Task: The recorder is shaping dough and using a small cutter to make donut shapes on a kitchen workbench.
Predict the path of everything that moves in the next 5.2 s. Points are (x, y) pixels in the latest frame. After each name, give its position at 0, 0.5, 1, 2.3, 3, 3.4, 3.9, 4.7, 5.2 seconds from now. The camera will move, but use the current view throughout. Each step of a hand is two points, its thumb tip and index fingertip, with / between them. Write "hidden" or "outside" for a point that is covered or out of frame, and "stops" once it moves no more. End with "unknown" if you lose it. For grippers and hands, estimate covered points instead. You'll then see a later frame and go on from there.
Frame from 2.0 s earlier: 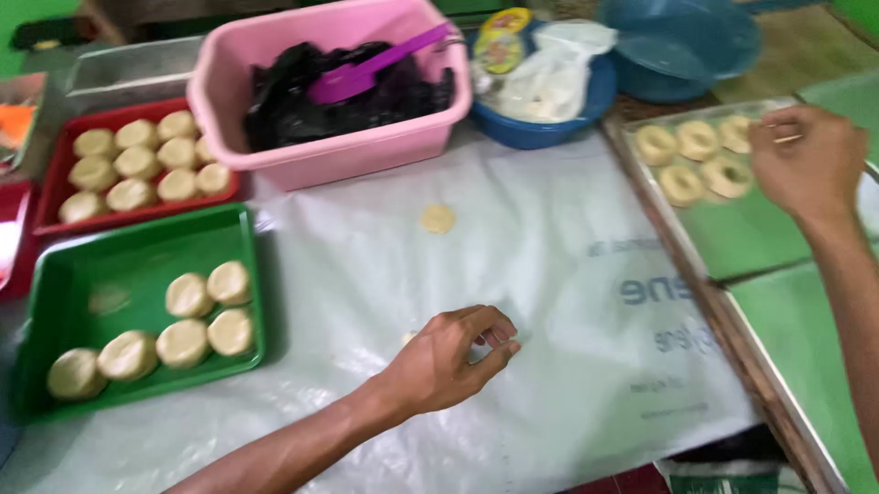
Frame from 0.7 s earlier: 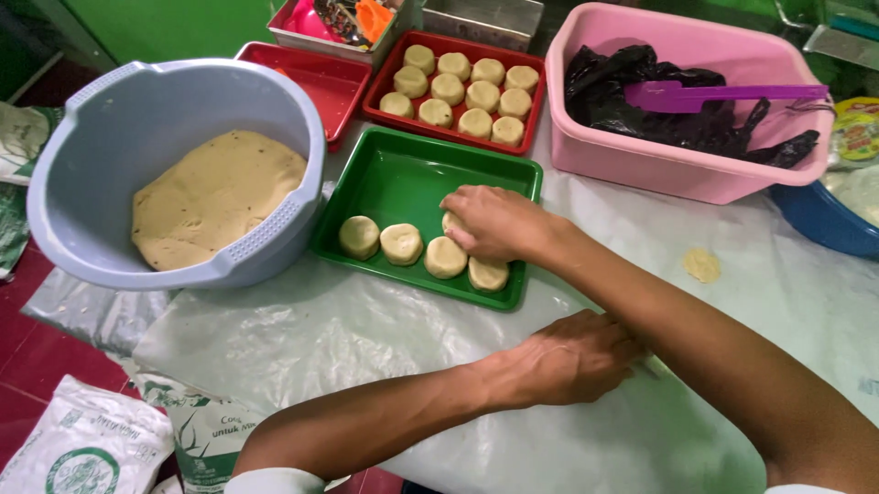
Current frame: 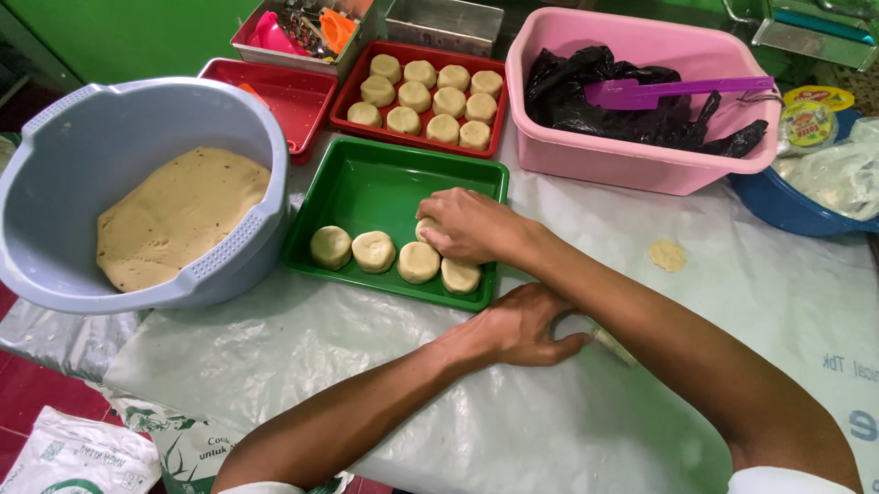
dough piece shaped into a ring: (430, 231) (440, 229) (445, 222) (643, 263) (641, 276) (644, 281) (637, 276) (644, 278) (644, 281)
left hand: (584, 343)/(588, 321) (586, 344)/(591, 325) (585, 343)/(593, 325) (629, 257)/(618, 260) (642, 272)/(595, 233) (640, 286)/(594, 231) (631, 272)/(591, 222) (625, 263)/(596, 229) (647, 308)/(612, 238)
right hand: (428, 232)/(427, 226) (442, 242)/(437, 227) (446, 231)/(433, 211) (615, 297)/(619, 229) (599, 286)/(606, 259) (598, 286)/(609, 267) (600, 288)/(609, 257) (601, 292)/(615, 266) (597, 289)/(611, 271)

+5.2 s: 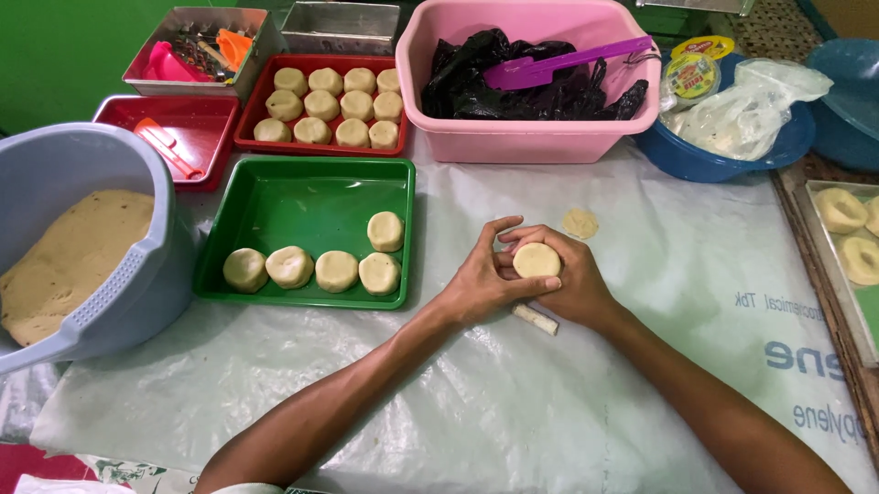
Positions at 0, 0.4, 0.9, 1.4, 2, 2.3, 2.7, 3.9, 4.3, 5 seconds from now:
dough piece shaped into a ring: (536, 262) (531, 266) (511, 245) (531, 267) stops
small white tube cutter: (536, 318) (536, 318) (536, 318) (533, 321) (566, 243) (562, 246) (544, 254) (533, 264) stops
left hand: (551, 286)/(519, 221) (544, 284)/(516, 217) (527, 262)/(513, 222) (525, 292)/(549, 250) (544, 285)/(535, 255) (542, 296)/(526, 253) stops
right hand: (502, 275)/(512, 255) (505, 284)/(504, 250) (550, 275)/(553, 237) (537, 341)/(548, 322) (575, 253)/(566, 236) (569, 257)/(560, 234) (550, 255)/(537, 236) (536, 268)/(548, 273) (535, 269)/(550, 276) (538, 267)/(548, 266)

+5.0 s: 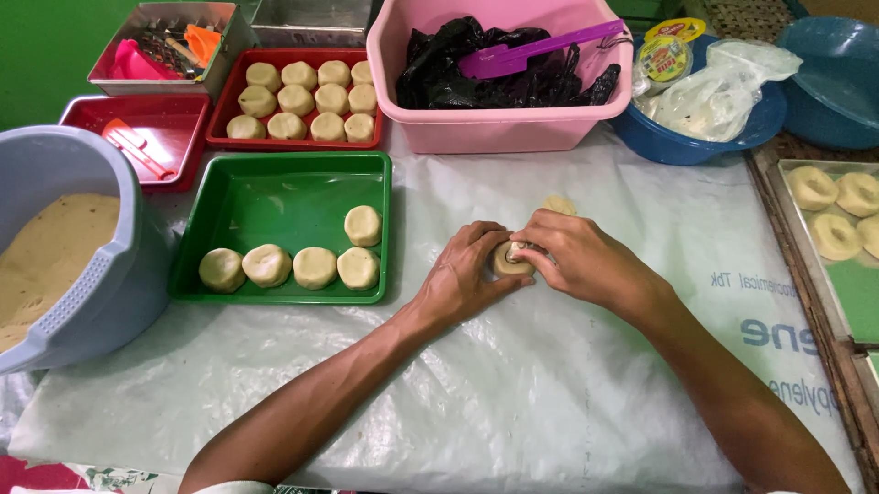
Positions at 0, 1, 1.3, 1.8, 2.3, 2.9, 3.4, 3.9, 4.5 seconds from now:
small white tube cutter: (516, 251) (514, 248) (513, 255) (514, 248) (518, 252) (563, 275) (561, 281) stops
left hand: (524, 285)/(512, 240) (525, 285)/(513, 241) (524, 287)/(512, 242) (527, 286)/(513, 234) (525, 286)/(510, 232) (527, 293)/(513, 266) (525, 287)/(507, 267) (521, 270)/(513, 258) (496, 250)/(496, 231)
right hand: (521, 254)/(531, 252) (509, 256)/(530, 248) (513, 262)/(524, 262) (502, 257)/(527, 247) (506, 255)/(532, 248) (555, 257)/(586, 267) (545, 274)/(568, 277) (549, 257)/(555, 256) (528, 252)/(541, 249)

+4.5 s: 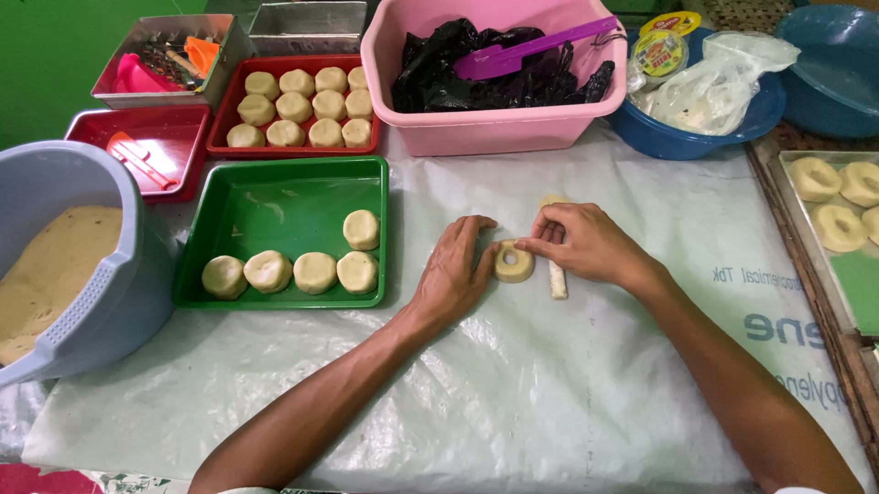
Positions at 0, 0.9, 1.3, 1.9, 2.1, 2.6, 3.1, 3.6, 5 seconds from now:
dough piece shaped into a ring: (514, 261) (508, 263) (509, 260) (509, 259) (509, 261) (509, 263) (509, 263) (511, 265) (546, 216)
left hand: (493, 249)/(493, 229) (499, 260)/(489, 222) (508, 267)/(491, 222) (496, 256)/(494, 221) (490, 253)/(493, 223) (490, 255)/(486, 235) (498, 257)/(494, 255) (496, 291)/(497, 232) (531, 242)/(521, 202)
right hand: (526, 249)/(539, 246) (518, 257)/(535, 249) (521, 271)/(536, 247) (519, 278)/(533, 248) (512, 276)/(531, 250) (511, 272)/(520, 244) (513, 261)/(511, 242) (517, 277)/(511, 249) (551, 202)/(535, 187)

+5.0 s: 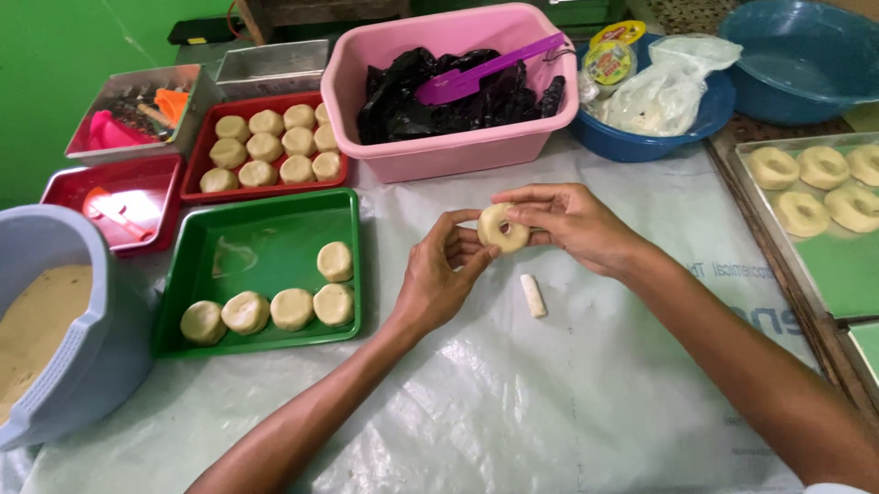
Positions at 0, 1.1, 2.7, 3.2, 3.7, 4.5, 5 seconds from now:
dough piece shaped into a ring: (504, 228) outside outside (865, 188) hidden hidden hidden
round dough piece: (335, 261) (335, 261) (335, 261) (335, 261) (335, 261) (312, 265) (317, 264)
left hand: (495, 254)/(482, 215) (823, 349)/(856, 315) (765, 359)/(782, 321) (612, 379)/(622, 339) (438, 341)/(441, 324) (388, 320)/(379, 320) (389, 322)/(380, 318)
right hand: (510, 213)/(496, 199) outside outside unknown

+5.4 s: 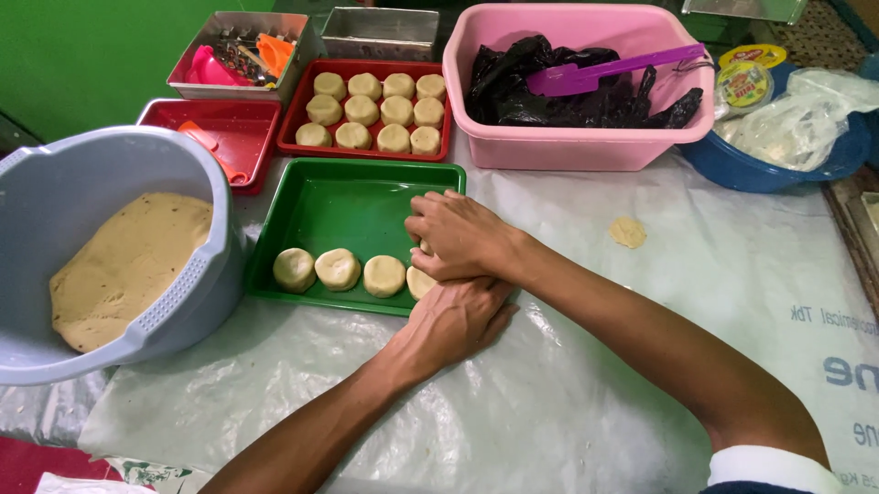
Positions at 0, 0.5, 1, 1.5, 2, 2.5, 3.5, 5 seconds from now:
round dough piece: (429, 243) (438, 236) (534, 221) (559, 245) (560, 256) (572, 278) (574, 270) (562, 266)
small white tube cutter: (625, 313) (625, 313) (625, 313) (625, 313) hidden hidden (629, 302) (576, 255)
left hand: (510, 309)/(500, 299) (516, 312)/(512, 289) (515, 281)/(518, 260) (563, 237)/(561, 237) (579, 271)/(562, 247) (586, 287)/(558, 234) (575, 296)/(584, 245) (576, 293)/(556, 248)
right hand: (418, 253)/(428, 239) (437, 241)/(426, 231) (538, 210)/(533, 182) (574, 272)/(572, 221) (560, 281)/(562, 229) (558, 297)/(559, 244) (616, 288)/(624, 270) (579, 254)/(574, 241)

